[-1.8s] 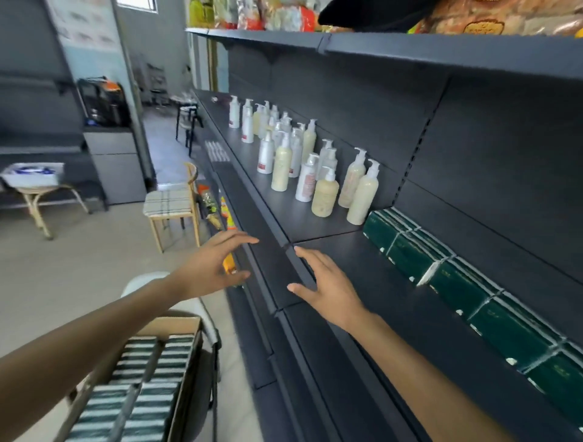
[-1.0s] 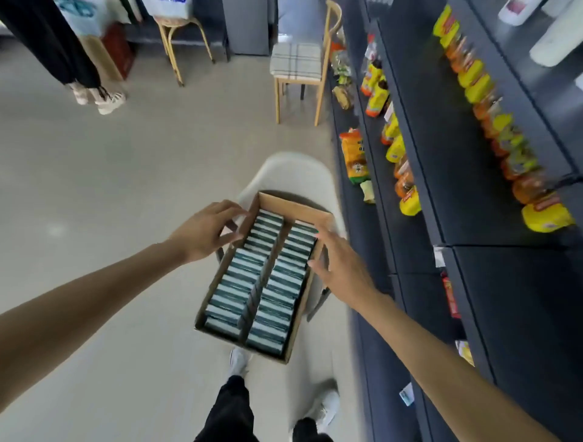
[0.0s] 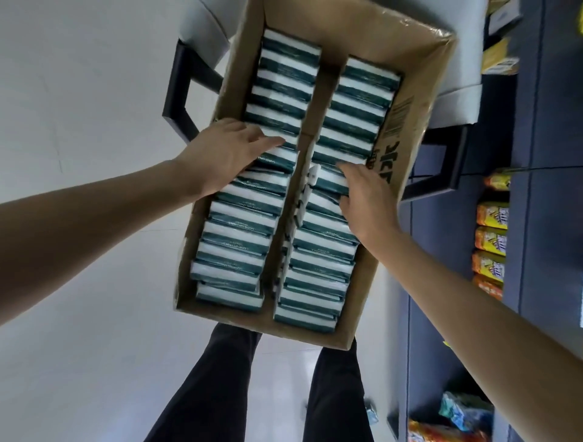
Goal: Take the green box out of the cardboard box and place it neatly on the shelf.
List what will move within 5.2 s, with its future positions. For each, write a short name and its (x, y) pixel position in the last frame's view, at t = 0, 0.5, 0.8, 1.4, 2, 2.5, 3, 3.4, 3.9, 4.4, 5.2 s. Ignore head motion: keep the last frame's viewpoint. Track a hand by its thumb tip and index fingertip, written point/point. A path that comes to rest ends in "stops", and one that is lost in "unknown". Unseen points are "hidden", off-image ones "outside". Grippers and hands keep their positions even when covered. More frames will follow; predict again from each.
green box with white edges: (271, 157) (270, 143) (315, 27) hidden hidden hidden hidden hidden hidden hidden hidden
green box with white edges: (332, 180) (347, 163) (489, 148) hidden hidden hidden hidden hidden hidden hidden hidden
left hand: (236, 156)/(280, 130) (254, 147)/(272, 104) outside unknown
right hand: (350, 196)/(342, 166) (368, 183)/(368, 148) (509, 196)/(548, 92) unknown

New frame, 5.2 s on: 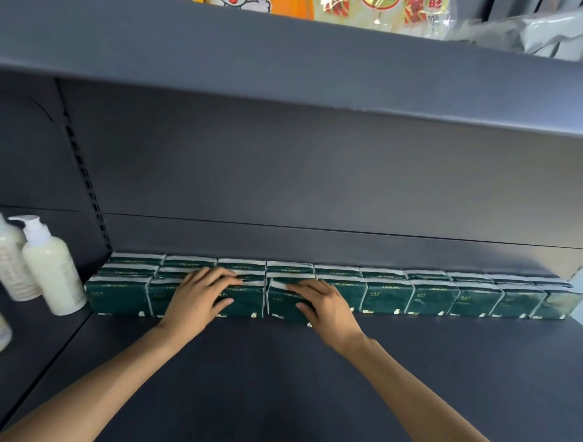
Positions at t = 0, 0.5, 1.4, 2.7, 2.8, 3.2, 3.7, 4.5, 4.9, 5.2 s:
right hand: (302, 302)/(290, 285) (311, 307)/(308, 288) (298, 302)/(295, 276) unknown

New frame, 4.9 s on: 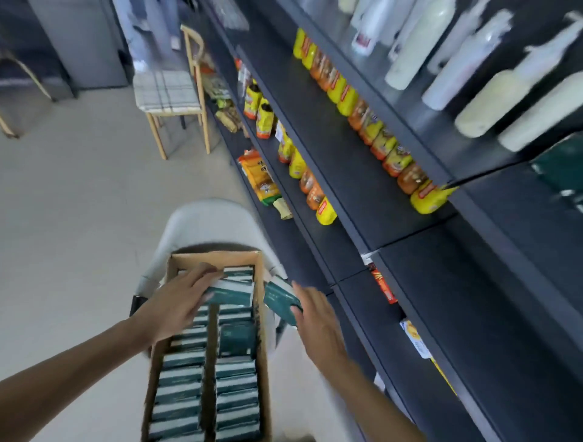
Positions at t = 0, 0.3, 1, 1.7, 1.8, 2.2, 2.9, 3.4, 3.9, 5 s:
green box with white edges: (228, 293) (321, 259) outside outside outside outside outside outside outside outside
green box with white edges: (281, 299) (390, 292) outside outside outside outside outside outside outside outside
left hand: (213, 292)/(223, 274) (301, 255)/(318, 233) outside outside outside outside outside outside outside outside
right hand: (294, 307)/(295, 283) (409, 297)/(401, 269) outside outside outside outside outside outside outside outside

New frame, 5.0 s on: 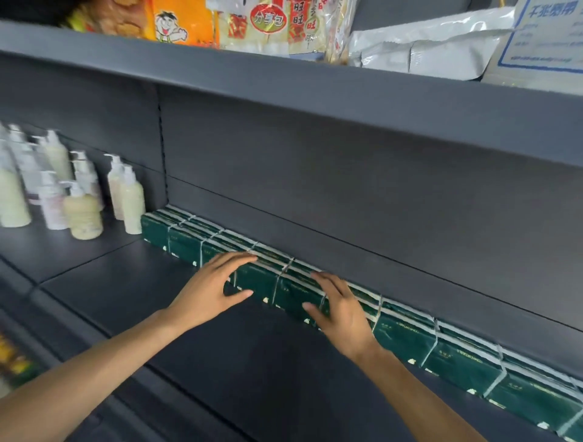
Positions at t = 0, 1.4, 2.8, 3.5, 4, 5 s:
left hand: (253, 291)/(256, 256) outside outside outside outside outside
right hand: (307, 302)/(313, 273) outside outside outside outside (27, 345)/(21, 308)

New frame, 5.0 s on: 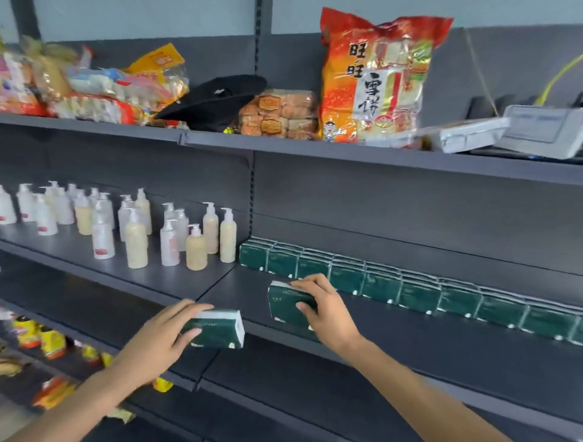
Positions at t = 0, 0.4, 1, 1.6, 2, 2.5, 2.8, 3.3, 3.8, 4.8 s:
green box with white edges: (216, 329) (354, 330) (498, 329) (505, 310) (482, 306) (473, 304) stops
green box with white edges: (291, 306) (421, 320) (576, 347) outside outside (553, 330) (540, 326) (528, 315) (508, 315) (517, 316)
left hand: (202, 328)/(212, 307) (338, 326)/(349, 307) (478, 325)/(480, 305) (489, 308)/(489, 294) (470, 306)/(470, 292) (457, 307)/(464, 291) (456, 307)/(460, 294) (455, 308)/(461, 295) (454, 305)/(462, 292) (466, 294)/(467, 277)
right hand: (301, 304)/(292, 285) (430, 316)/(421, 298) outside/(569, 324) outside outside (565, 330)/(553, 316) (552, 326)/(540, 312) (537, 315)/(528, 303) (517, 319)/(511, 302) (523, 309)/(521, 294)

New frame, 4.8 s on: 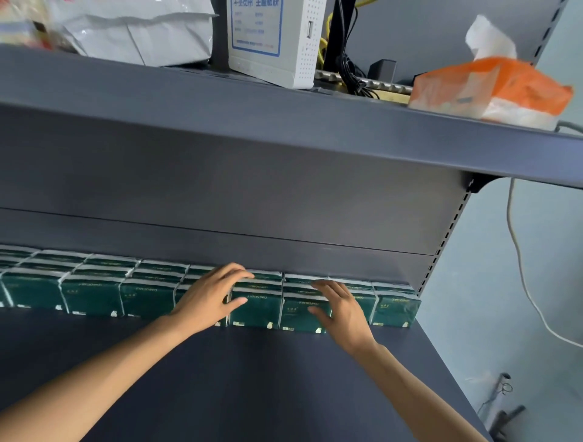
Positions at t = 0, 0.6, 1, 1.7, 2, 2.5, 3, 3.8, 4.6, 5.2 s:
left hand: (247, 298)/(251, 274) (152, 330)/(151, 282) outside unknown
right hand: (311, 307)/(313, 286) (215, 327)/(217, 284) outside unknown

